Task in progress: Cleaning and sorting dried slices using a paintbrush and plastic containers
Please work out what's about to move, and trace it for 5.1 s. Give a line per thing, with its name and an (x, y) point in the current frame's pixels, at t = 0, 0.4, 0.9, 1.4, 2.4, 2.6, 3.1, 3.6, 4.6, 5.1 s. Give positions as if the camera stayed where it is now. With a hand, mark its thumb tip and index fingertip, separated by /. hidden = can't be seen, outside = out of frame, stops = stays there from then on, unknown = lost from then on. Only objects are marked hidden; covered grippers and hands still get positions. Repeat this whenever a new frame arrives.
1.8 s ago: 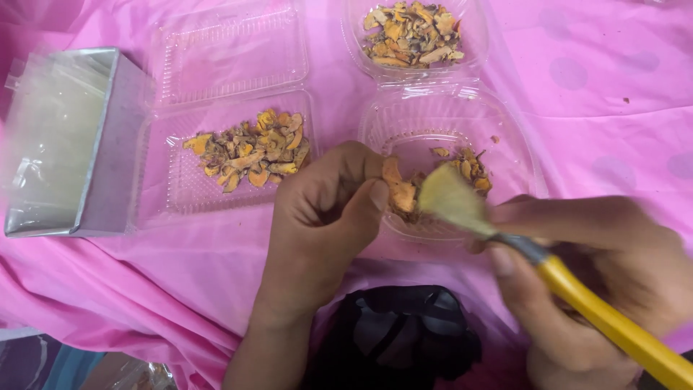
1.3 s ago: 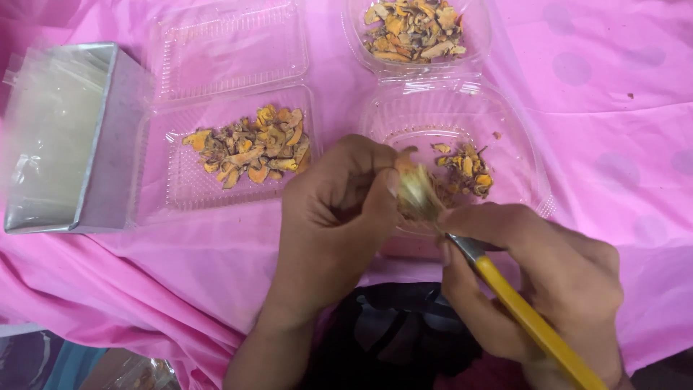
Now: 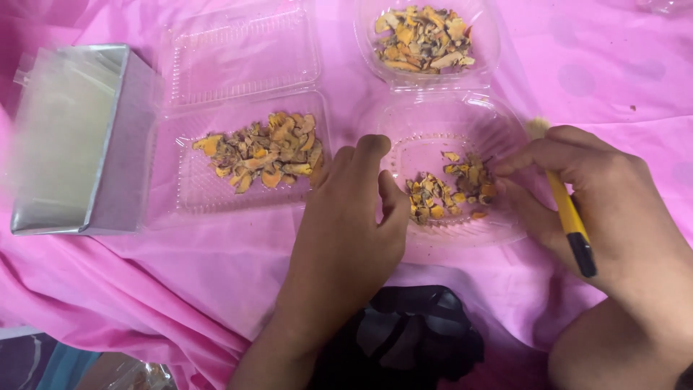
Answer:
yellow-handled paintbrush: (562, 198) (536, 189) (544, 196) (542, 196) (549, 229) (539, 234) (569, 274) (540, 287) (552, 266) (551, 244)
small dried yellow slice: hidden hidden hidden hidden (445, 193) (443, 193) (419, 167) (417, 166) (432, 176) (450, 198)
left hand: (387, 188)/(392, 161) (385, 195)/(392, 162) (388, 199)/(393, 181) (391, 202)/(401, 179) (434, 208)/(436, 213) (434, 215)/(437, 222) (412, 181)/(420, 189) (408, 182)/(416, 182) (425, 193)/(429, 199) (429, 204)/(432, 215)
right hand: (502, 194)/(496, 176) (523, 191)/(496, 195) (503, 202)/(497, 187) (494, 189)/(495, 192) (460, 196)/(456, 175) (459, 197)/(450, 174) (500, 239)/(483, 220) (482, 240)/(478, 221) (493, 210)/(486, 198) (474, 202)/(467, 195)

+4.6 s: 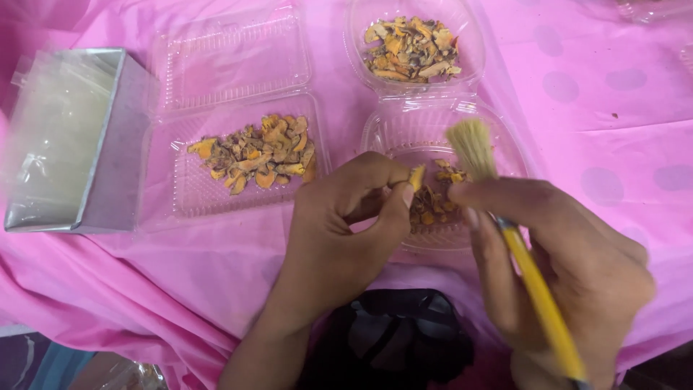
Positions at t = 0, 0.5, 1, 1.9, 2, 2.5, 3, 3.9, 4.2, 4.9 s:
yellow-handled paintbrush: (522, 260) (521, 240) (513, 248) (545, 283) (485, 287) (576, 222) (536, 207) (540, 191) (522, 224) (542, 280)
small dried yellow slice: (416, 178) (431, 198) (429, 202) (404, 179) (402, 176) (362, 152) hidden hidden hidden hidden
small bright orange dried slice: hidden hidden hidden hidden hidden hidden hidden (475, 178) (431, 189) (406, 175)
left hand: (410, 193)/(414, 199) (413, 204)/(415, 214) (419, 217)/(421, 224) (400, 189)/(399, 196) (400, 190)/(401, 195) (355, 173)/(353, 175) (394, 193)/(387, 186) (385, 194)/(379, 203) (415, 205)/(428, 208) (395, 186)/(395, 196)
right hand: (470, 209)/(464, 199) (453, 201)/(447, 196) (433, 205)/(436, 193) (486, 247)/(486, 207) (454, 259)/(452, 233) (523, 206)/(505, 185) (498, 192)/(465, 178) (484, 193)/(477, 179) (445, 191)/(450, 169) (482, 233)/(481, 217)

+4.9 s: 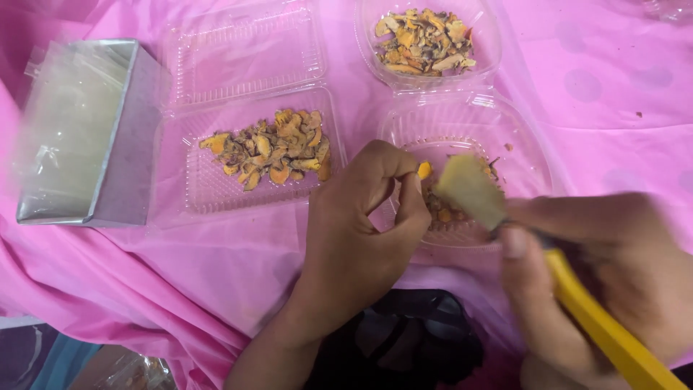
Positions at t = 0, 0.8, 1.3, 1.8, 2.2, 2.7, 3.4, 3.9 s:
yellow-handled paintbrush: (565, 277) (524, 237) (539, 238) (576, 286) (536, 276) (632, 180) (512, 201) (467, 190)
small bright orange dried slice: (423, 170) (430, 179) (451, 198) (435, 187) (427, 175) (301, 131) (258, 141) (258, 141)
left hand: (412, 182)/(413, 192) (416, 189)/(418, 200) (435, 201)/(442, 201) (426, 193)/(424, 202) (418, 188)/(420, 197) (299, 148)/(305, 158) (379, 192)/(370, 211) (370, 191)/(362, 208)
right hand: (503, 230)/(501, 214) (454, 192)/(477, 182) (462, 207)/(470, 187) (515, 243)/(542, 200) (497, 259)/(481, 231) (589, 131)/(599, 112) (461, 199)/(443, 189) (424, 198)/(417, 199)

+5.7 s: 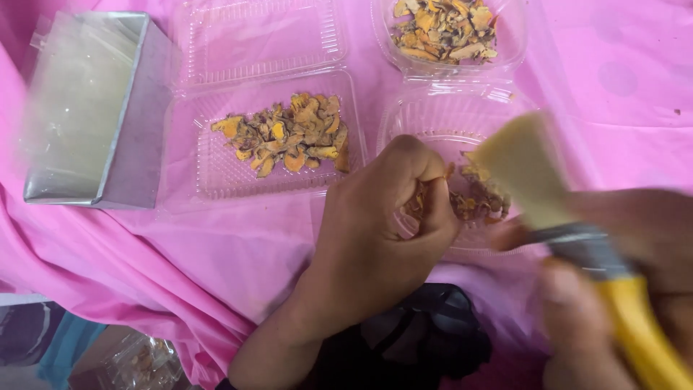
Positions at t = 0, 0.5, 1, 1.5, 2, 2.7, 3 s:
yellow-handled paintbrush: hidden (588, 303) (576, 288) (549, 268) (593, 270) (677, 336) (686, 313)
thin curled dried orange slice: (449, 170) (450, 174) (453, 188) (466, 201) (499, 218) (479, 201) (472, 194)
left hand: (434, 203)/(429, 206) (439, 202)/(434, 205) (438, 209)/(437, 216) (453, 211)/(463, 225) (448, 213)/(484, 189) (454, 188)/(471, 174) (459, 207)/(465, 194)

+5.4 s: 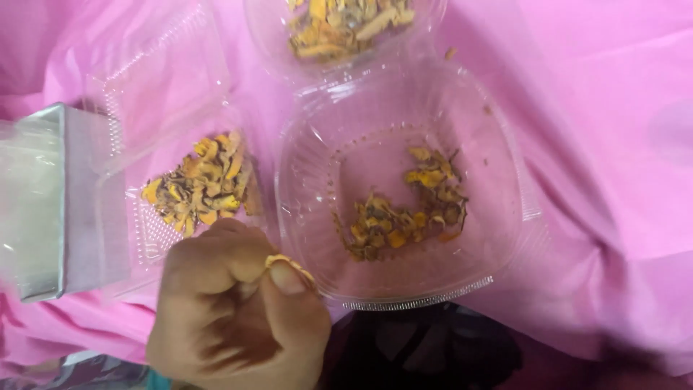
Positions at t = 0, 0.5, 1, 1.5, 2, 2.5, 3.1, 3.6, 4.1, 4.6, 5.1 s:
yellow-handled paintbrush: hidden (407, 342) (397, 331) (407, 326) (448, 389) outside (490, 202) (441, 193) (408, 212) (415, 180) (394, 198)
thin curled dried orange slice: (290, 268) (319, 295) (314, 309) (322, 309) (262, 310) hidden hidden hidden hidden hidden hidden
left hand: (280, 254)/(272, 283) (306, 314)/(304, 338) (296, 341)/(305, 320) (315, 326)/(299, 337) (267, 313)/(225, 347) (284, 296)/(237, 322) (286, 231)/(283, 180) (286, 258)/(280, 207) (253, 246)/(251, 209) (272, 255)/(288, 205) (277, 241)/(292, 215)

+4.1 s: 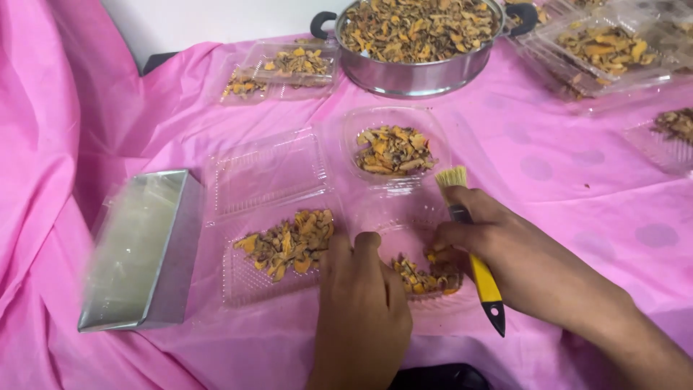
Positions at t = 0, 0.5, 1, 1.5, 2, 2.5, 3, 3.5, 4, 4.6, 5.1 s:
yellow-handled paintbrush: (476, 255) (473, 241) (462, 250) (467, 240) (499, 262) (502, 278) (503, 282) (497, 312) (482, 311) (476, 309) (488, 301)
tiny dried yellow slice: hidden hidden hidden hidden (437, 258) (432, 269) (428, 272) (405, 248) (400, 241) (412, 255) (424, 268)
left hand: (380, 268)/(382, 243) (378, 281)/(391, 249) (383, 272)/(391, 257) (378, 265)/(386, 261) (415, 274)/(420, 267) (425, 280)/(431, 274) (413, 284)/(419, 280) (396, 269)/(407, 264) (400, 259)/(410, 262) (407, 263)/(415, 270) (416, 273)/(420, 287)
right hand: (452, 258)/(438, 260) (493, 247)/(443, 244) (463, 248)/(447, 260) (439, 251)/(434, 261) (452, 264)/(438, 249) (461, 271)/(440, 258) (456, 278)/(439, 264) (452, 296)/(453, 278) (442, 301)/(443, 282) (459, 323)/(425, 279) (468, 312)/(439, 266)

